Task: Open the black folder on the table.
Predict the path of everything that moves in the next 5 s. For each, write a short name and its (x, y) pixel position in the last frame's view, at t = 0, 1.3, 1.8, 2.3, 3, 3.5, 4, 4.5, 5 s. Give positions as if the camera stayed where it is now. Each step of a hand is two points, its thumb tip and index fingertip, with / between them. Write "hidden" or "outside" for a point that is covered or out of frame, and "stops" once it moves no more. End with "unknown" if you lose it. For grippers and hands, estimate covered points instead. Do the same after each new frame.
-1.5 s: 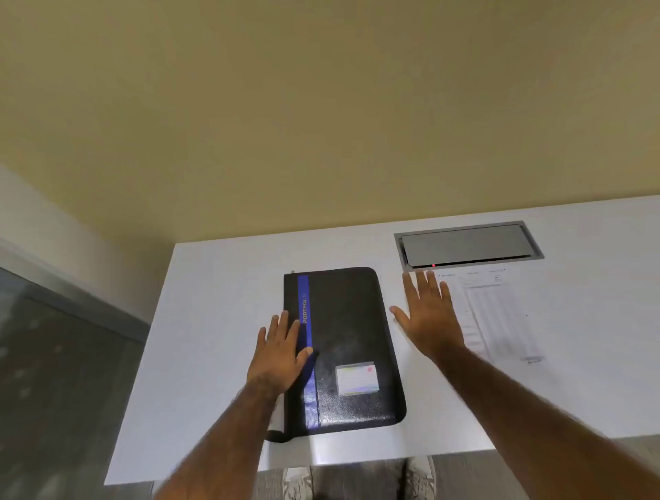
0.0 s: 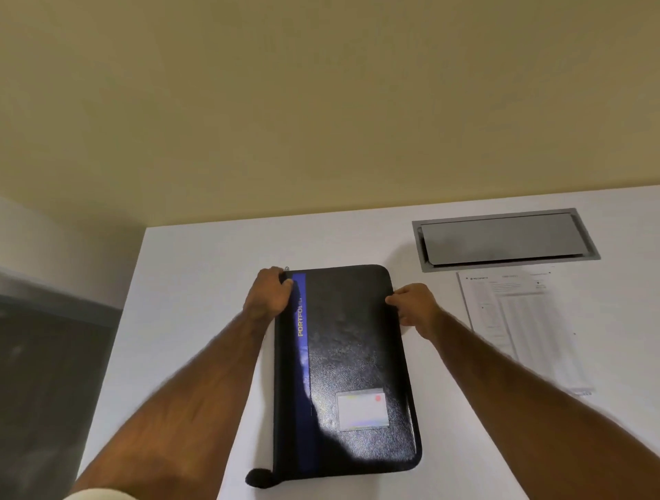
black zip folder with blue stripe: (343, 366) (344, 360) (343, 357) (360, 367) (349, 363) (346, 359) (347, 361) (349, 355) (342, 354)
left hand: (285, 281)/(284, 284) (294, 263)/(289, 255) (339, 250)/(338, 245) (396, 267)/(397, 265) (398, 263)/(395, 267) (375, 261)/(375, 258) (370, 259)/(372, 257) (419, 376)/(410, 383) (408, 373)/(407, 374)
right hand: (387, 300)/(391, 301) (389, 295)/(392, 292) (387, 296)/(390, 296) (395, 291)/(397, 292) (396, 280)/(393, 281) (407, 308)/(397, 308) (424, 384)/(415, 387) (432, 389)/(426, 399) (442, 453)/(430, 458)

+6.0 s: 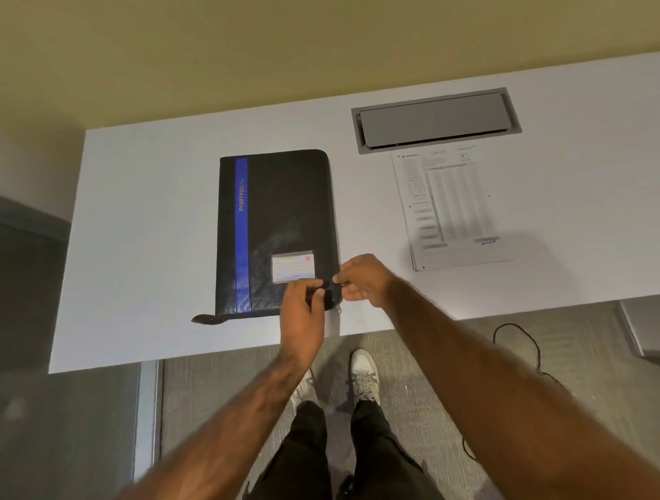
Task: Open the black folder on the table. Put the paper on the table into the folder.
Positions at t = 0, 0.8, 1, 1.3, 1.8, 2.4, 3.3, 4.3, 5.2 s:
black zip folder with blue stripe: (276, 232) (274, 227) (275, 226) (276, 226) (281, 225) (270, 221) (230, 236) (215, 245) (211, 243)
left hand: (318, 294)/(321, 290) (332, 308)/(345, 314) (328, 305)/(341, 321) (291, 313)/(298, 333) (212, 327)/(215, 343) (209, 325)/(183, 313) (191, 303)/(195, 325) (131, 297)/(131, 307) (410, 223)/(411, 187)
right hand: (333, 278)/(337, 275) (334, 271)/(335, 265) (334, 269)/(336, 267) (331, 266)/(334, 264) (331, 261)/(334, 261) (308, 254)/(307, 255) (266, 292)/(285, 274) (282, 280)/(290, 280) (468, 184)/(467, 156)

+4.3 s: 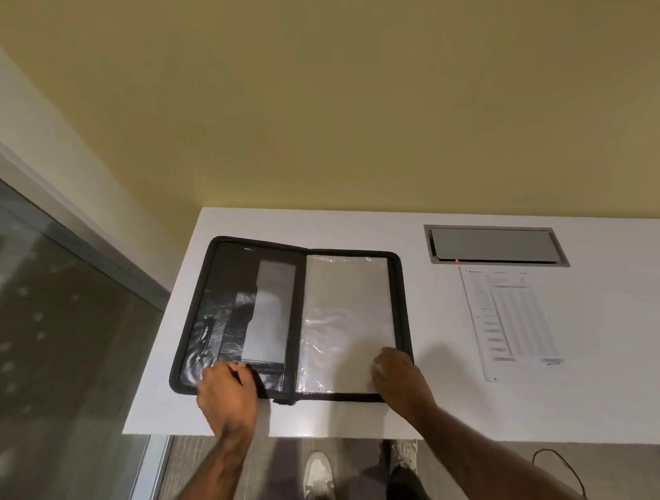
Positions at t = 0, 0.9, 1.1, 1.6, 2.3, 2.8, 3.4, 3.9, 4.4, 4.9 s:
printed white paper sheets: (515, 323) (517, 323) (515, 321) (517, 321) (525, 302) (486, 242) (508, 253) (506, 256) (515, 254) (507, 255)
left hand: (239, 368)/(235, 378) (482, 334)/(481, 301) (481, 337)/(480, 303) (477, 337)/(479, 304) (498, 288)/(460, 273) (466, 238)/(458, 230) (486, 251)/(482, 241) (489, 253)/(478, 244) (496, 247)/(484, 241) (482, 247)/(479, 240)
right hand: (373, 372)/(375, 372) (532, 306)/(527, 281) (531, 304)/(527, 272) (521, 279)/(526, 266) (557, 291)/(546, 282) (522, 242)/(515, 229) (532, 260)/(534, 243) (535, 266)/(536, 246) (545, 265)/(544, 245) (535, 269)/(531, 259)

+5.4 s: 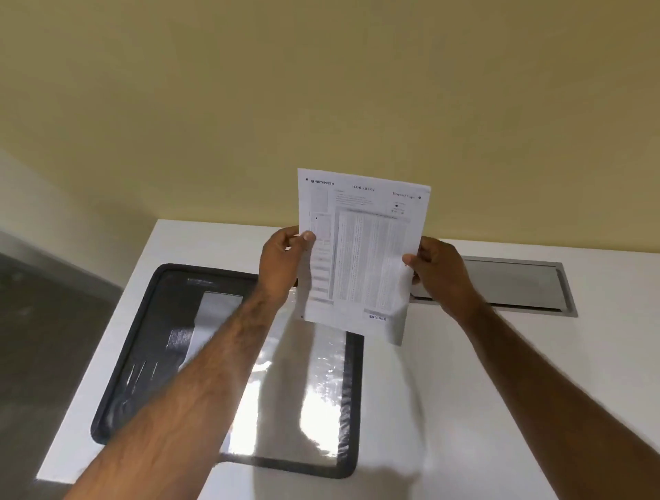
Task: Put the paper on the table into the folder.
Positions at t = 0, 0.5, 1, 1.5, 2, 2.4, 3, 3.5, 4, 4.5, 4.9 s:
printed white paper sheets: (358, 255) (317, 213) (317, 210) (306, 212) (292, 218) (280, 226) (276, 231) (279, 232) (284, 239) (298, 282) (294, 287)
left hand: (309, 236)/(308, 235) (278, 298)/(280, 298) (278, 282)/(275, 290) (278, 295)/(280, 304) (278, 296)/(282, 303) (293, 296)/(294, 305) (318, 293)/(318, 300) (325, 288)/(324, 293) (312, 269)/(320, 277) (330, 280)/(334, 286) (331, 286)/(335, 285)
right hand: (410, 260)/(402, 254) (366, 212)/(362, 209) (363, 206)/(359, 197) (352, 201)/(348, 198) (327, 199)/(326, 198) (315, 213)/(319, 211) (312, 221)/(314, 221) (315, 221)/(312, 220) (321, 236)/(321, 234) (333, 281)/(331, 281) (332, 244)/(326, 227)

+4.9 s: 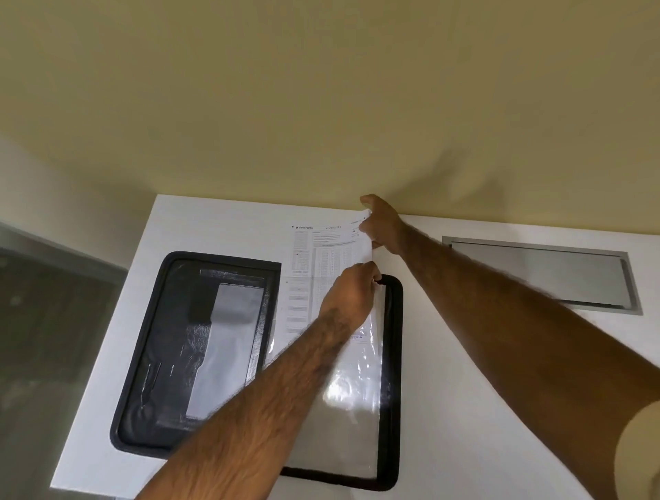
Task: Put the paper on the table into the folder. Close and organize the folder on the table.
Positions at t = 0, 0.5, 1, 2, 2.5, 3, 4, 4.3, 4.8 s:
black zip folder with blue stripe: (263, 364) (263, 364) (263, 364) (263, 364) (263, 364) (263, 364) (311, 400) (336, 399) (342, 378)
printed white paper sheets: (323, 278) (325, 283) (332, 344) (328, 376) (329, 383) (329, 383) (329, 383) hidden hidden
left hand: (369, 281)/(373, 280) (347, 286)/(357, 292) (352, 280)/(354, 282) (346, 290)/(344, 280) (167, 397)/(138, 387) (122, 411)/(109, 423) outside/(289, 479) outside/(369, 449) (295, 484)/(291, 436)
right hand: (368, 230)/(359, 208) (371, 233)/(353, 223) (371, 275)/(361, 274) (374, 296)/(372, 291) (375, 377)/(385, 353) (383, 425)/(391, 394) (351, 441)/(360, 428) (409, 412)/(379, 428) (391, 420)/(393, 415)

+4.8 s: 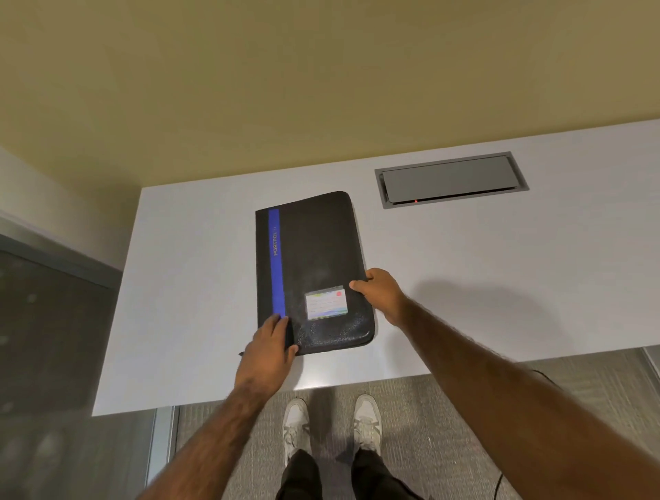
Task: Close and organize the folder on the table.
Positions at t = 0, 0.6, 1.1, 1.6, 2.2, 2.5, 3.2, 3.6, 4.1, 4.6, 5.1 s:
left hand: (290, 347)/(281, 318) (240, 372)/(253, 359) (250, 377)/(257, 378) (243, 370)/(256, 369) (239, 364)/(242, 372) (234, 364)/(237, 370) (229, 361)/(234, 366) (261, 309)/(268, 292) (342, 285)/(306, 243) (350, 257)/(366, 253) (359, 254)/(362, 256)
right hand: (351, 281)/(354, 284) (354, 314)/(355, 309) (256, 383)/(266, 376) (254, 371)/(257, 382) (270, 360)/(274, 367) (303, 355)/(308, 360) (374, 329)/(377, 337) (375, 320)/(380, 320) (385, 296)/(386, 297) (384, 293)/(384, 300) (378, 268)/(379, 268)

